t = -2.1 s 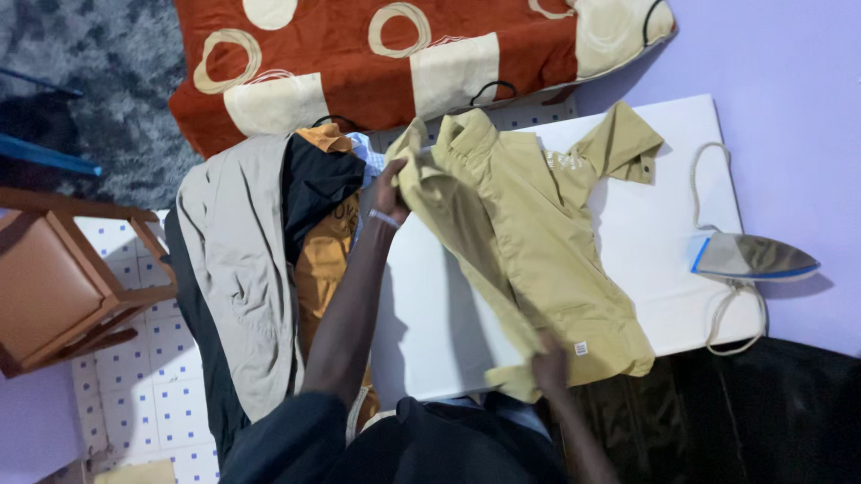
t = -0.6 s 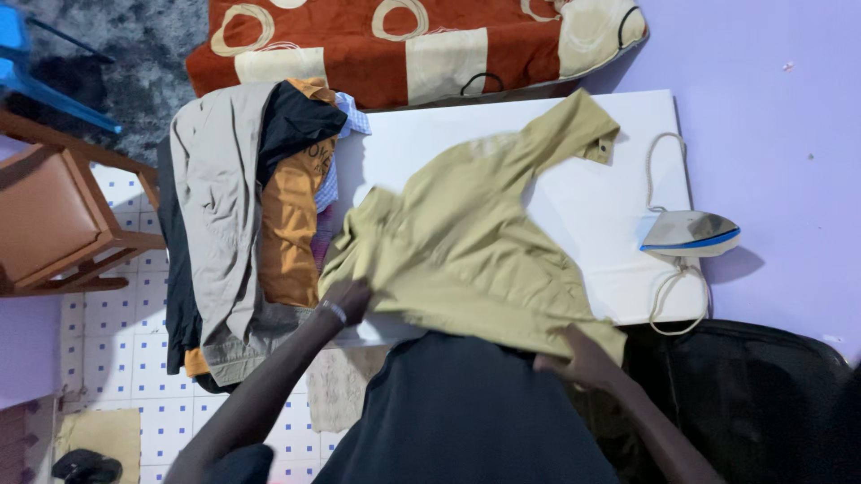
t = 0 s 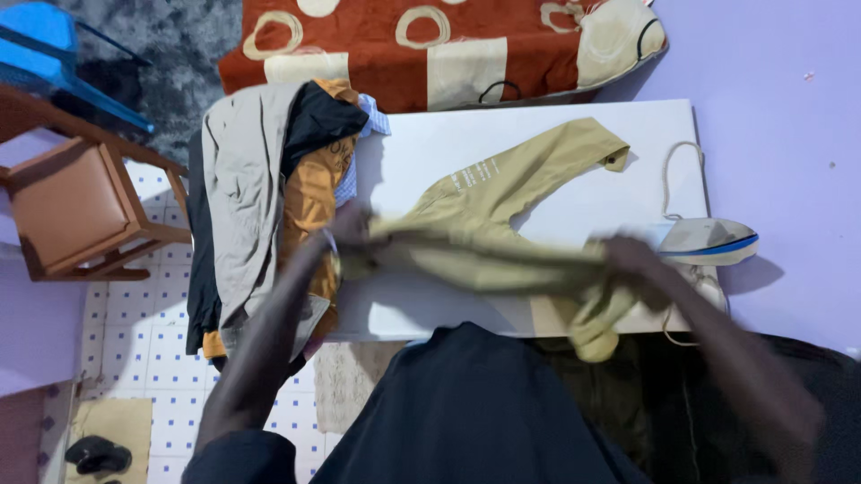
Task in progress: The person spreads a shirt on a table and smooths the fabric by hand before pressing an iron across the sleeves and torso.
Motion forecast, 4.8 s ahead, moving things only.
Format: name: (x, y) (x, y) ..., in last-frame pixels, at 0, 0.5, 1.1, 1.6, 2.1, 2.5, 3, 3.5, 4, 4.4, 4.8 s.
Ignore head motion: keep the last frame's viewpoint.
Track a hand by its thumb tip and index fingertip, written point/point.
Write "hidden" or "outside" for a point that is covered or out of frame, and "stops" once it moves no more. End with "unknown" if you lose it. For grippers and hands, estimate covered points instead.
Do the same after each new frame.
khaki long-sleeved shirt: (491, 249) (479, 130) (509, 90) (508, 126) (493, 200) (495, 207) (494, 211) (498, 213) (494, 218) stops
left hand: (334, 224)/(344, 213) (374, 208)/(386, 196) (270, 55)/(282, 39) (332, 235)/(349, 219) (362, 295)/(372, 292) (380, 315)/(386, 314) (408, 321)/(412, 289) (427, 298)/(434, 288) (440, 323)/(444, 303) (412, 303)/(404, 287) (385, 313)/(359, 305)
right hand: (599, 263)/(588, 242) (622, 246)/(623, 223) (818, 57)/(827, 39) (637, 193)/(624, 185) (596, 279)/(589, 283) (604, 295)/(595, 296) (601, 286)/(605, 287) (600, 290)/(604, 295) (612, 293)/(612, 292) (620, 299)/(638, 296) (525, 291)/(521, 283)

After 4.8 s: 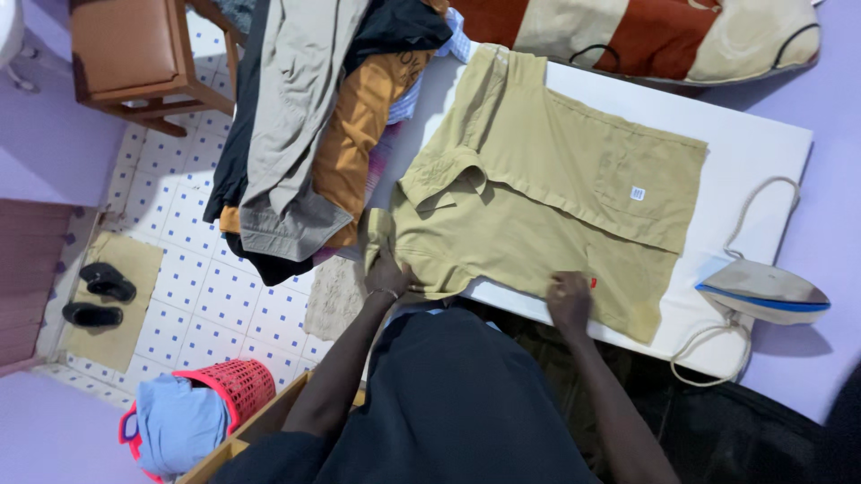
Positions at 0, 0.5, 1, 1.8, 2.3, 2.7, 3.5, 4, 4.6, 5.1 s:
khaki long-sleeved shirt: (545, 204) (541, 204) (536, 204) (532, 195) (522, 174) (514, 164) (519, 177) (515, 185) (525, 200) (533, 198)
left hand: (405, 264)/(382, 249) (400, 243)/(386, 247) (390, 253)/(382, 246) (400, 182)/(410, 187) (390, 178)/(397, 172) (398, 190)/(399, 183) (396, 217)/(390, 230) (404, 245)/(398, 255) (419, 291)/(421, 295) (428, 314)/(418, 320)
right hand: (555, 286)/(554, 277) (453, 296)/(447, 289) (450, 310)/(450, 301) (453, 150)/(452, 159) (399, 130)/(407, 127) (445, 76)/(451, 57) (441, 103)/(445, 89) (457, 238)/(466, 232) (463, 282)/(468, 282) (462, 292)/(464, 292)

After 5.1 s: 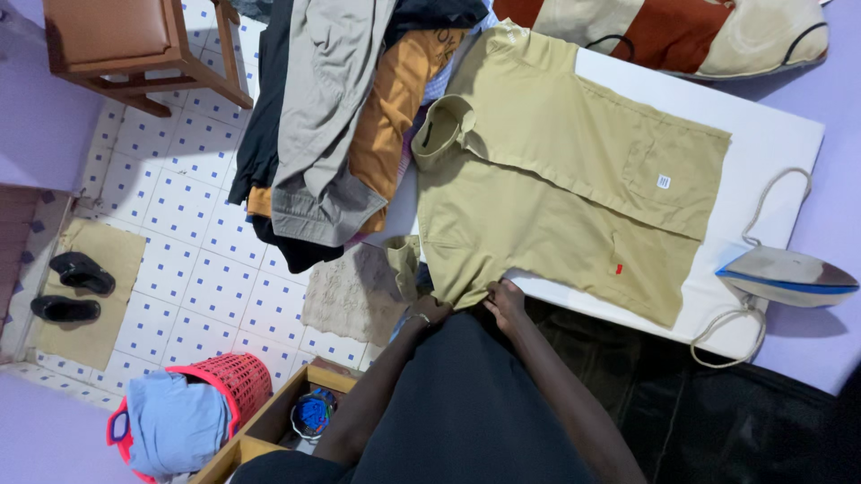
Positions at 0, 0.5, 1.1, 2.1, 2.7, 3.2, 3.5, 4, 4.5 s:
khaki long-sleeved shirt: (562, 186) (569, 193) (558, 189) (570, 192) (570, 187) (567, 186) (566, 184) (568, 165) (562, 164)
left hand: (454, 304)/(441, 311) (447, 294)/(438, 284) (409, 243)/(400, 245) (483, 306)/(492, 276) (485, 303)/(499, 262) (488, 320)/(501, 278) (497, 305)/(506, 281) (508, 212)/(517, 194) (528, 180)/(531, 155)
right hand: (489, 281)/(491, 281) (461, 311)/(456, 313) (460, 336)/(465, 332) (638, 316)/(639, 314) (659, 301)/(660, 306) (668, 302)/(674, 309) (666, 298)/(682, 307) (626, 245)/(651, 231) (697, 160)/(699, 162)

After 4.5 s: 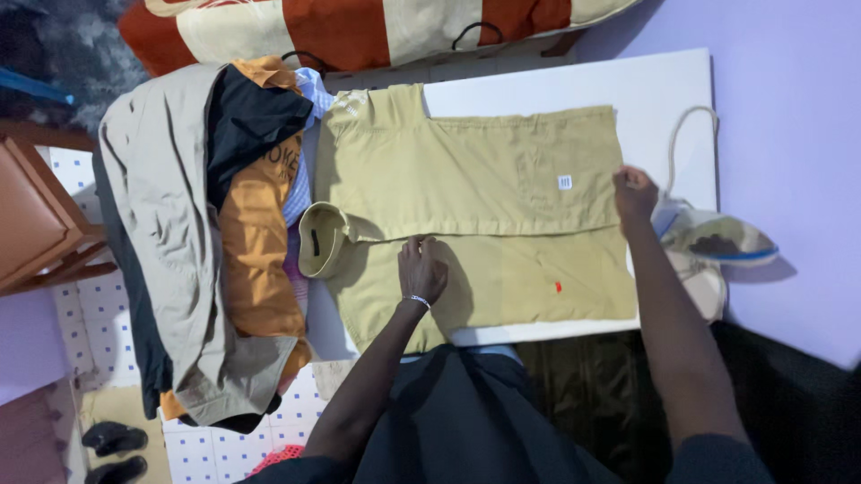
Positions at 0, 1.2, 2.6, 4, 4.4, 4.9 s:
khaki long-sleeved shirt: (474, 226) (475, 217) (476, 208) (475, 218) stops
left hand: (440, 265)/(434, 239) (449, 226)/(444, 203) (466, 143)/(461, 110) (492, 170)/(484, 136) (483, 192)/(480, 157) (484, 194)/(481, 159)
right hand: (617, 168)/(621, 166) (606, 122)/(622, 106) (571, 129)/(589, 98) (521, 188)/(527, 155) (633, 200)/(630, 190) (614, 199)/(622, 184)

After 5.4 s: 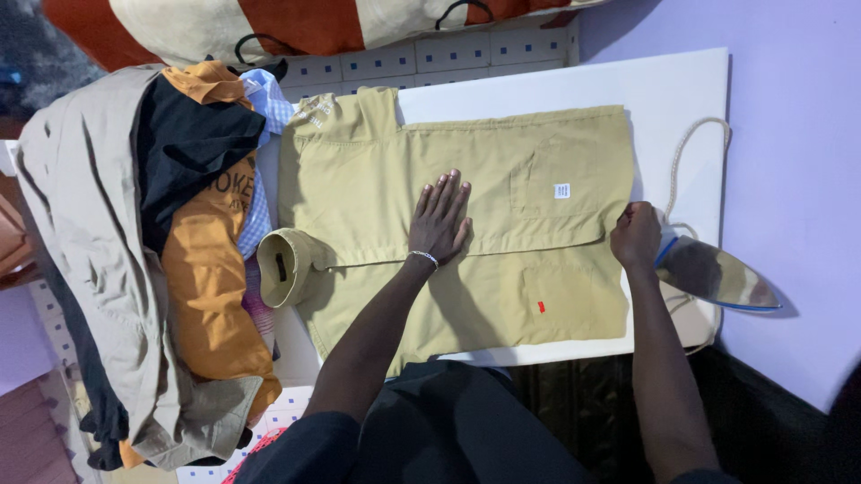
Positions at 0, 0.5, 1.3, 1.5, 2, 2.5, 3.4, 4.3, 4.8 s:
khaki long-sleeved shirt: (457, 245) (456, 245) (459, 241) (457, 241) (455, 243) (451, 239) (449, 238) (451, 273) (451, 290)
left hand: (467, 219)/(465, 180) (471, 223)/(475, 185) (462, 206)/(467, 170) (462, 205)/(466, 170) (462, 205)/(466, 169) (367, 200)/(351, 166) (365, 178)/(335, 140) (405, 320)/(392, 288) (366, 329)/(340, 302)
right hand: (624, 217)/(629, 212) (629, 215)/(638, 206) (639, 207)/(658, 198) (620, 218)/(627, 217) (617, 212)/(633, 207) (496, 191)/(504, 158) (497, 193)/(505, 159) (424, 327)/(424, 295) (422, 344)/(433, 311)

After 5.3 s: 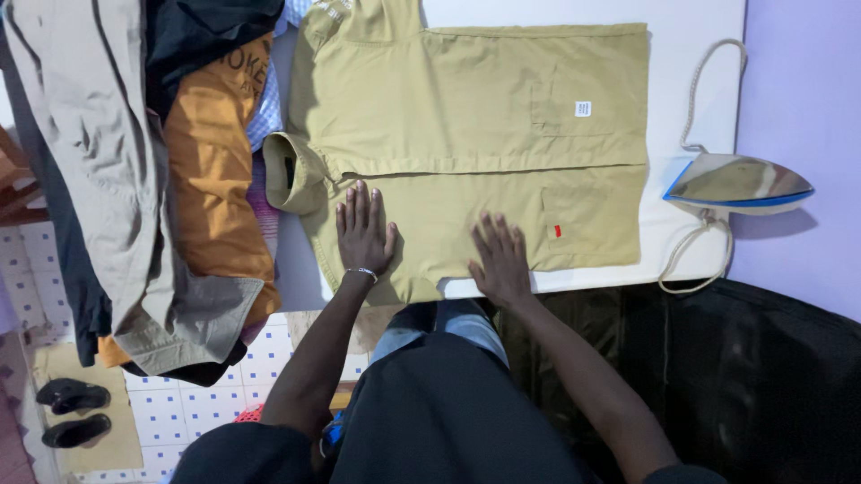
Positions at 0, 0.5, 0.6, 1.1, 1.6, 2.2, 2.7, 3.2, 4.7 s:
khaki long-sleeved shirt: (464, 164) (468, 163) (468, 163) (474, 161) (470, 163) (470, 160) (468, 160) (471, 156) (479, 185)
left hand: (392, 223)/(373, 189) (462, 291)/(466, 275) (465, 288)/(469, 274) (462, 281)/(476, 264) (461, 281)/(489, 254) (481, 271)/(500, 244) (501, 221)/(500, 180) (439, 211)/(430, 173) (339, 293)/(332, 264)
right hand: (469, 264)/(474, 224) (630, 256)/(658, 247) (628, 256)/(645, 241) (649, 236)/(652, 237) (646, 234)/(654, 241) (617, 183)/(638, 158) (552, 211)/(576, 178) (600, 195)/(636, 165) (516, 303)/(529, 270)

